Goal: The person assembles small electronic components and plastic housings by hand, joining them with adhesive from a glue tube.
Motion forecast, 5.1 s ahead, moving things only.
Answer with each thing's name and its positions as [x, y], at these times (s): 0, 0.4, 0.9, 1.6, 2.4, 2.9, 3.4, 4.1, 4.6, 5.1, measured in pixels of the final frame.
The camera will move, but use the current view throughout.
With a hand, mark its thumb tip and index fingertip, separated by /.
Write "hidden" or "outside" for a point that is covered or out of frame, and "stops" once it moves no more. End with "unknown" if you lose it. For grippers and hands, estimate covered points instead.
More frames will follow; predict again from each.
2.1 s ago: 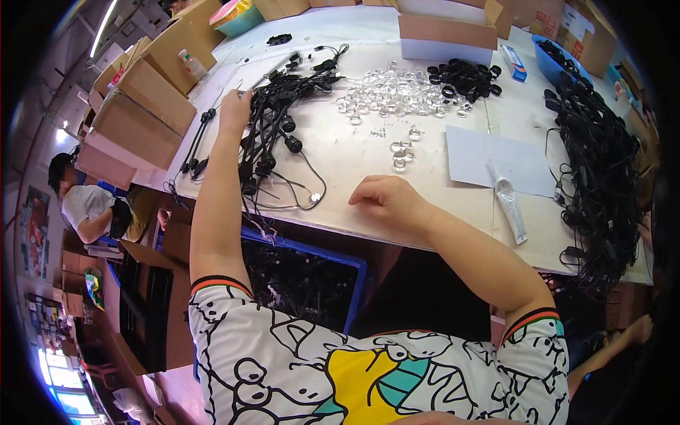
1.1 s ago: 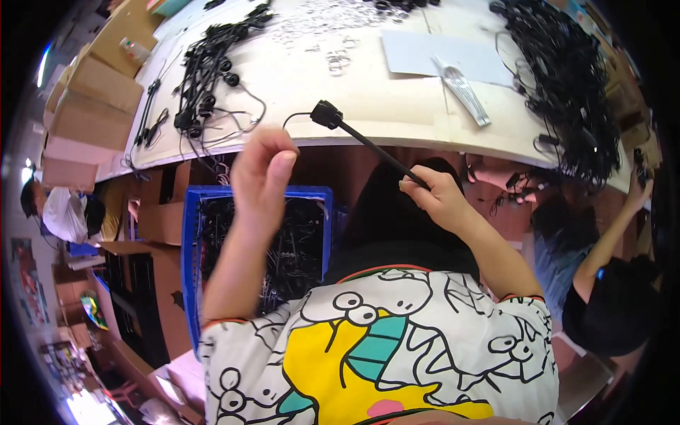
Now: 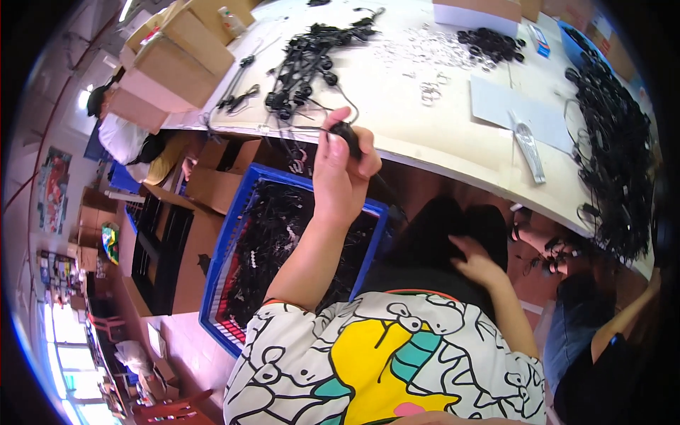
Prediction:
black gooseneck lamp with cable: [356, 151] [449, 230] [445, 226] [446, 231] [457, 214] [457, 216] [458, 213] [461, 219] [424, 198] [419, 210]
white glue tube: [527, 148] [527, 148] [527, 148] [527, 148] [527, 148] [527, 148] [527, 148] [527, 148] [523, 144] [471, 213]
left hand: [332, 138]/[345, 112] [465, 246]/[474, 225] [428, 217]/[429, 218] [438, 229]/[434, 229] [442, 205]/[447, 208] [449, 213]/[450, 216] [451, 208]/[453, 212] [462, 234]/[466, 213] [447, 212]/[439, 205] [438, 222]/[430, 215]
right hand: [455, 256]/[453, 239] [443, 225]/[445, 218] [453, 229]/[456, 229] [456, 230]/[456, 236] [467, 219]/[466, 212] [469, 218]/[468, 213] [467, 226]/[467, 217] [478, 210]/[474, 202] [514, 126]/[530, 120] [464, 215]/[470, 221]

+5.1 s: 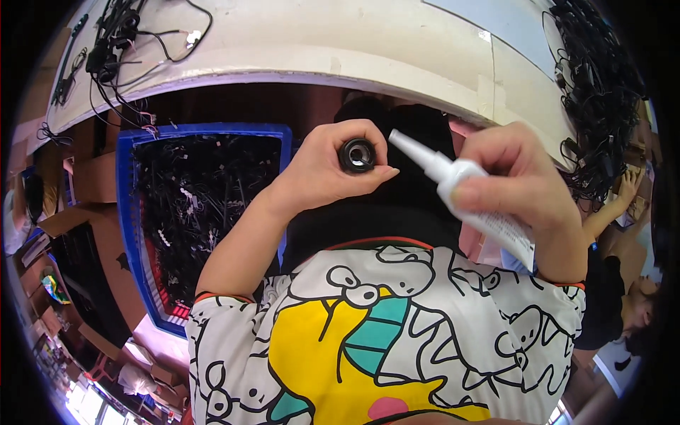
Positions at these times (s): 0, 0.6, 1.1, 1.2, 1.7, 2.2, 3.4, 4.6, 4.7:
black gooseneck lamp with cable: [357, 156] [366, 169] [368, 174] [370, 174] [375, 172] [410, 177] [374, 103] [378, 148] [391, 157]
white glue tube: [473, 197] [454, 212] [453, 215] [452, 213] [466, 210] [498, 220] [518, 66] stops
left hand: [391, 174]/[377, 164] [382, 195]/[381, 179] [383, 201]/[384, 185] [383, 200]/[385, 182] [391, 195]/[391, 178] [437, 210]/[431, 191] [430, 141]/[432, 49] [440, 202]/[452, 147] [436, 210]/[459, 165]
right hand: [460, 199]/[461, 198] [426, 207]/[431, 214] [422, 202]/[425, 215] [420, 200]/[423, 213] [435, 192]/[436, 209] [491, 209]/[481, 221] [362, 186]/[351, 167] [381, 176]/[374, 174] [383, 170]/[377, 170]

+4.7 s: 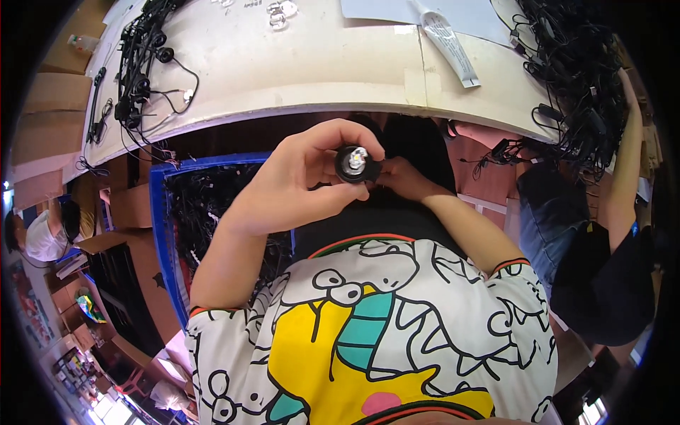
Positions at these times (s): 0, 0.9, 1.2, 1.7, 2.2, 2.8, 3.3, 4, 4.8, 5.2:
black gooseneck lamp with cable: [356, 164] [360, 170] [366, 173] [364, 170] [358, 170] [365, 168] [282, 138] [257, 117] [290, 108] [318, 108]
clear round lens: [278, 22] [278, 22] [278, 22] [278, 22] [278, 22] [278, 22] [278, 22] [304, 48] [284, 80] [312, 92]
left hand: [362, 196]/[378, 154] [357, 176]/[372, 167] [352, 173]/[373, 168] [351, 178]/[369, 172] [340, 172]/[363, 169] [353, 172]/[372, 167] [288, 159]/[304, 120] [252, 138]/[281, 100] [284, 126]/[314, 110] [316, 122]/[335, 123]
right hand: [370, 180]/[365, 180] [373, 184]/[370, 185] [371, 185]/[368, 184] [371, 187]/[369, 185] [373, 185]/[366, 179] [370, 184]/[365, 180] [394, 206]/[391, 201] [322, 51]/[321, 45] [301, 84]/[296, 70] [331, 102]/[311, 86]

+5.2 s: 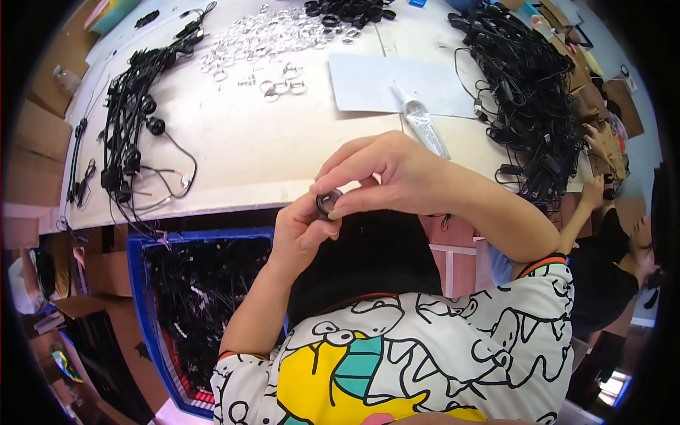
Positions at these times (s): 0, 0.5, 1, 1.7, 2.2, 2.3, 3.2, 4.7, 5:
black gooseneck lamp with cable: [327, 205] [309, 221] [315, 226] [312, 232] [301, 250] [304, 252] [308, 239] [368, 233] [360, 225]
clear round lens: [331, 199] [311, 209] [317, 210] [315, 217] [303, 244] [307, 247] [304, 253] hidden hidden
black plastic ring cap: hidden hidden hidden hidden [388, 41] [396, 42] [340, 151] [380, 225] [370, 216]
left hand: [334, 223]/[338, 214] [321, 238]/[326, 215] [324, 244]/[330, 218] [321, 252]/[329, 226] [308, 271]/[318, 245] [311, 273]/[320, 247] [315, 260]/[323, 234] [367, 248]/[366, 229] [367, 244]/[362, 224]
right hand: [345, 204]/[325, 188] [393, 24]/[396, 9] [387, 0]/outside [358, 19]/[355, 18] [387, 51]/[397, 40] [393, 56]/[399, 43] [350, 155]/[347, 132] [384, 253]/[382, 217] [371, 241]/[382, 210]

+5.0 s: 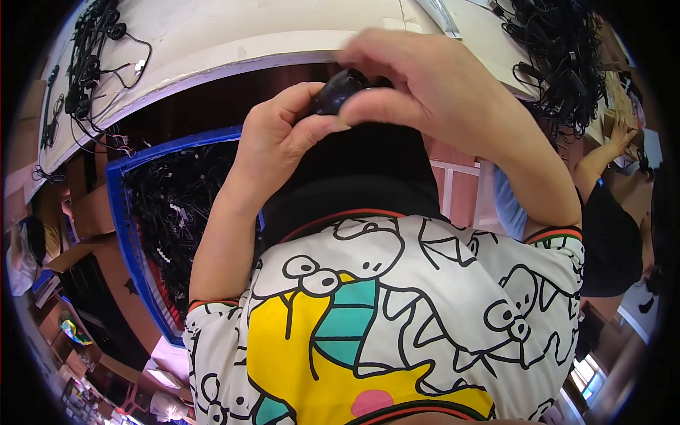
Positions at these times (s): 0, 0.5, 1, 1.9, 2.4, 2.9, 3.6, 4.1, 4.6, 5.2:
black gooseneck lamp with cable: [335, 96] [346, 116] [233, 85] [411, 87] hidden hidden hidden hidden hidden hidden
black gooseneck lamp with cable: hidden hidden hidden hidden hidden hidden [96, 42] [89, 46] hidden [283, 82]
black plastic ring cap: [350, 83] [363, 105] [205, 56] outside hidden hidden hidden hidden hidden hidden
left hand: [346, 127]/[341, 101] [354, 141]/[345, 115] [205, 79]/[242, 57] outside [282, 53]/[289, 30] [231, 79]/[235, 65] [92, 52]/[89, 51] [86, 41]/[88, 45] unknown
right hand: [347, 108]/[368, 75] [369, 126]/[367, 99] [346, 137]/[340, 114] [440, 162]/[447, 110] unknown

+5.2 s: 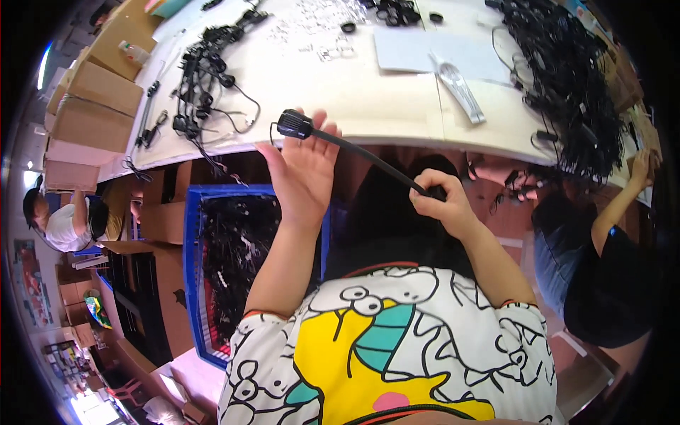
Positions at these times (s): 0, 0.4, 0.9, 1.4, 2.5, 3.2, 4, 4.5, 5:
black gooseneck lamp with cable: [363, 154] [385, 169] [329, 144] [366, 172] [387, 186] [395, 193] [398, 184] [402, 187] [388, 186]
left hand: [256, 144]/[302, 110] [288, 125]/[323, 101] [261, 123]/[256, 80] [386, 183]/[381, 142] [376, 182]/[380, 184] [381, 188]/[385, 190] [393, 185]/[391, 187] [396, 191]/[394, 192] [390, 191]/[400, 179]
right hand: [412, 200]/[418, 198] [421, 206]/[427, 209] [404, 191]/[405, 176] [426, 182]/[421, 164] [400, 199]/[396, 184] [403, 202]/[399, 192] [410, 196]/[407, 187] [406, 195]/[402, 183] [417, 201]/[412, 195]

